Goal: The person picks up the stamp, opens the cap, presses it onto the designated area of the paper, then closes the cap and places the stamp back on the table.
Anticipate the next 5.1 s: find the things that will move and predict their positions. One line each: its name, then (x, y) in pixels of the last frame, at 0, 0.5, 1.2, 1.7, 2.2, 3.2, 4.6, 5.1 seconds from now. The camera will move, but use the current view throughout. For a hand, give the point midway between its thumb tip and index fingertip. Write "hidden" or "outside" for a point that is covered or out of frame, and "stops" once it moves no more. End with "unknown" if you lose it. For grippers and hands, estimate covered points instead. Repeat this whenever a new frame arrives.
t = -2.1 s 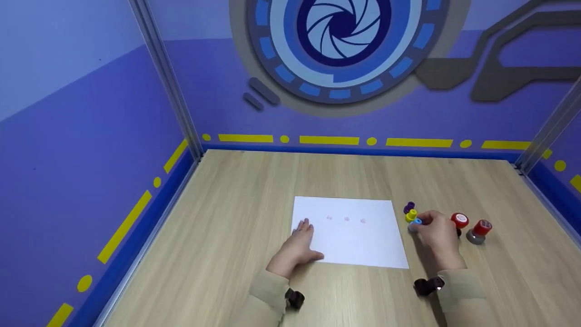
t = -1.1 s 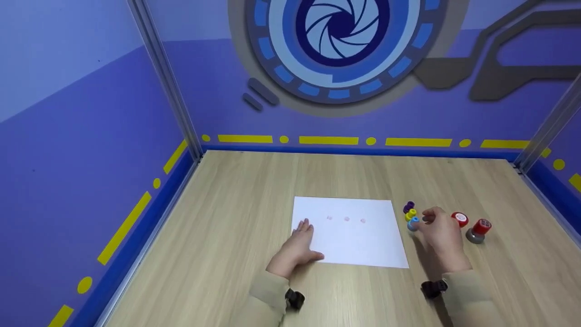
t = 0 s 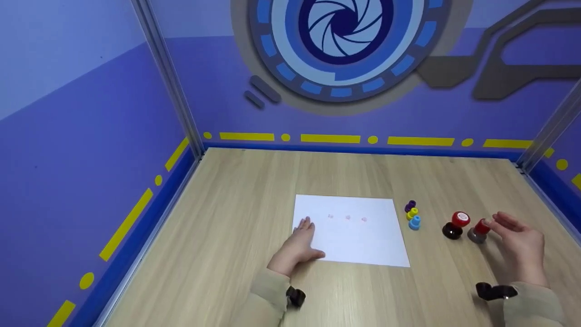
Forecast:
red and gray stamp: (480, 230) (480, 228) (488, 224) (489, 208) (430, 204) (368, 218) (356, 221) (369, 213)
gray stamp cap: (476, 237) (475, 236) (482, 231) (480, 215) (421, 211) (359, 226) (345, 228) (338, 226)
right hand: (493, 216) (479, 222) (493, 218) (495, 203) (436, 200) (374, 215) (363, 220) (376, 211)

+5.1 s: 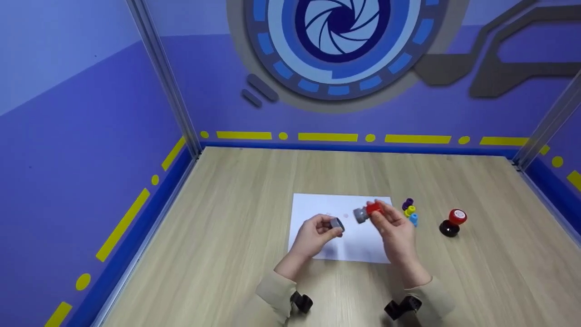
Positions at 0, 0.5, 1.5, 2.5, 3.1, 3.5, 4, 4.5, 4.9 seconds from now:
red and gray stamp: (367, 212) (362, 214) (335, 219) stops
gray stamp cap: (336, 224) (321, 213) (308, 207) stops
left hand: (343, 229) (326, 217) (314, 212) stops
right hand: (373, 209) (370, 210) (336, 218) (332, 225) stops

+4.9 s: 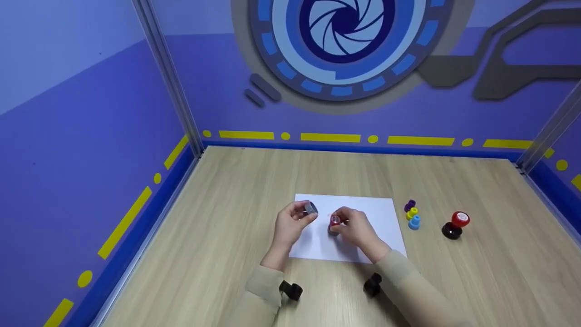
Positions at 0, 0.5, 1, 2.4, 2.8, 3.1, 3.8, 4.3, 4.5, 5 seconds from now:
red and gray stamp: (334, 223) (334, 223) (344, 210) (351, 217) (348, 219) (348, 220) (348, 220) (353, 218) (360, 217) (390, 217)
gray stamp cap: (310, 208) (310, 208) (311, 209) (336, 220) (337, 221) (336, 222) (337, 223) (343, 223) (352, 222) (385, 225)
left hand: (316, 212) (316, 212) (317, 213) (342, 223) (343, 224) (343, 224) (343, 226) (342, 225) (336, 223) (322, 228)
right hand: (334, 226) (335, 225) (348, 208) (358, 216) (355, 219) (354, 220) (355, 219) (359, 217) (366, 215) (392, 215)

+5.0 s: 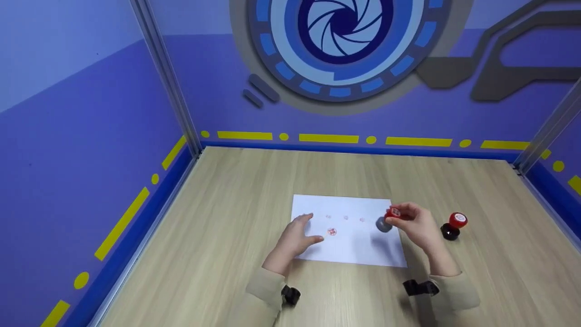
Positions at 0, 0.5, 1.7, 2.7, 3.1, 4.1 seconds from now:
red and gray stamp: (389, 218) (415, 229) (422, 233) stops
gray stamp cap: (383, 226) (411, 239) (418, 241) stops
red and black stamp: (454, 225) (454, 225) hidden (455, 224) (455, 224) (462, 207)
black stamp cap: (449, 235) hidden hidden (449, 234) (448, 234) (453, 216)
right hand: (390, 216) (416, 227) (434, 224) (457, 216) (456, 219) (465, 201)

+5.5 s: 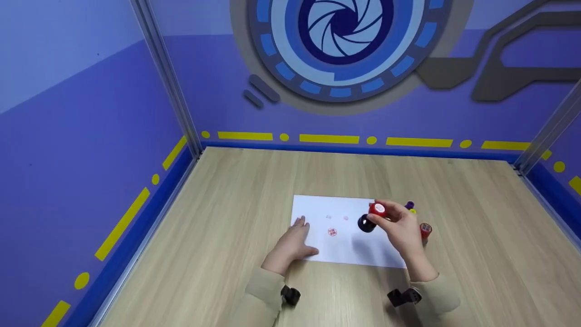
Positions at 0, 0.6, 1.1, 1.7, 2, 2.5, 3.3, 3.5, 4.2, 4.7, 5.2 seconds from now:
red and black stamp: (372, 216) (359, 219) (351, 221) (350, 222) (350, 222) (350, 222) (378, 205) (371, 210) (363, 219) (357, 223) (356, 224)
black stamp cap: (366, 225) (349, 227) (340, 228) (339, 229) (339, 229) (339, 229) (333, 229) (329, 224) (319, 217) stops
left hand: (316, 240) (338, 226) (345, 229) (344, 230) (344, 230) (344, 231) (338, 230) (333, 225) (323, 219) stops
right hand: (374, 211) (363, 213) (358, 215) (359, 215) (359, 215) (359, 215) (388, 201) (379, 205) (365, 214) (358, 220) (356, 221)

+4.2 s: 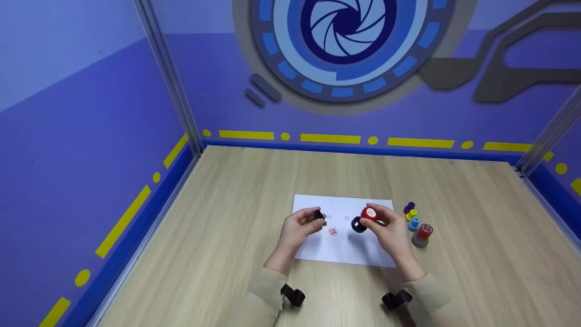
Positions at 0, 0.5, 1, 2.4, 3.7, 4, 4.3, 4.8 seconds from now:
right hand: (366, 214) (359, 220) (357, 221) stops

